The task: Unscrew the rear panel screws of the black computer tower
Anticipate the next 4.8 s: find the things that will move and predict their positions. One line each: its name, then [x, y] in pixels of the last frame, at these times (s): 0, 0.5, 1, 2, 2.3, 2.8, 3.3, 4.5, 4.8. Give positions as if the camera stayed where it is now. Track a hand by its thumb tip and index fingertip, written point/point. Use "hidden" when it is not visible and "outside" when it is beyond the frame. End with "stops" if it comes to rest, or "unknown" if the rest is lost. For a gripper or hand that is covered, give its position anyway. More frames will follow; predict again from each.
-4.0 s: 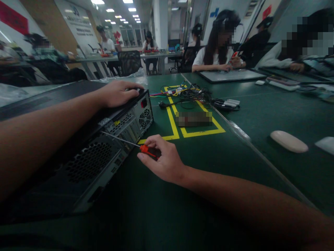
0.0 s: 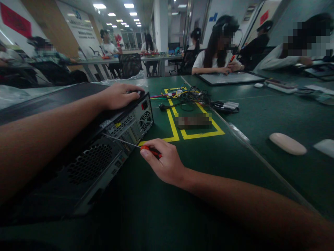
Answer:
right hand: [137, 150]/[140, 150] [136, 155]/[141, 151] [136, 154]/[140, 150] [136, 155]/[140, 149] [139, 152]/[140, 150] [138, 156]/[142, 151] stops

